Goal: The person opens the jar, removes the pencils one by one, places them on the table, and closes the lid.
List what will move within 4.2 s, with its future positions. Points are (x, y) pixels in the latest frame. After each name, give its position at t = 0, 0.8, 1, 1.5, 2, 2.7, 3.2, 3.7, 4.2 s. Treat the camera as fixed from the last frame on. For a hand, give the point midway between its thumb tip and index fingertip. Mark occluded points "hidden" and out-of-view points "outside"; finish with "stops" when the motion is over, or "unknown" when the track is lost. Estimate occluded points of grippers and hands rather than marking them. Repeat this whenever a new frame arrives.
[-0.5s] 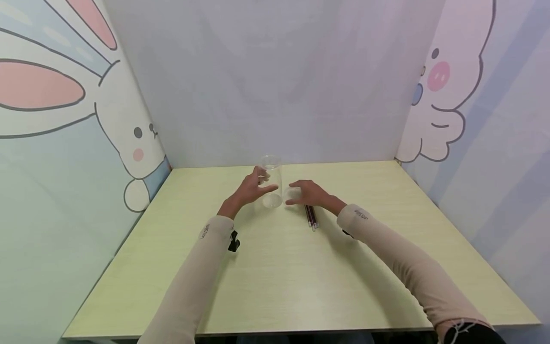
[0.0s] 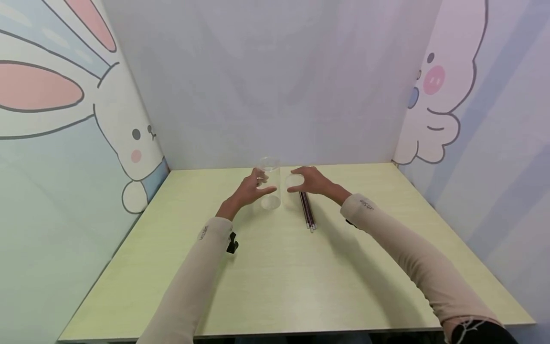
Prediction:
translucent white round jar lid: (295, 181) (286, 149) (278, 151) (266, 160) stops
right hand: (291, 182) (281, 149) (272, 152) (259, 161) (260, 163) (275, 162) (261, 160) (267, 163) (274, 166)

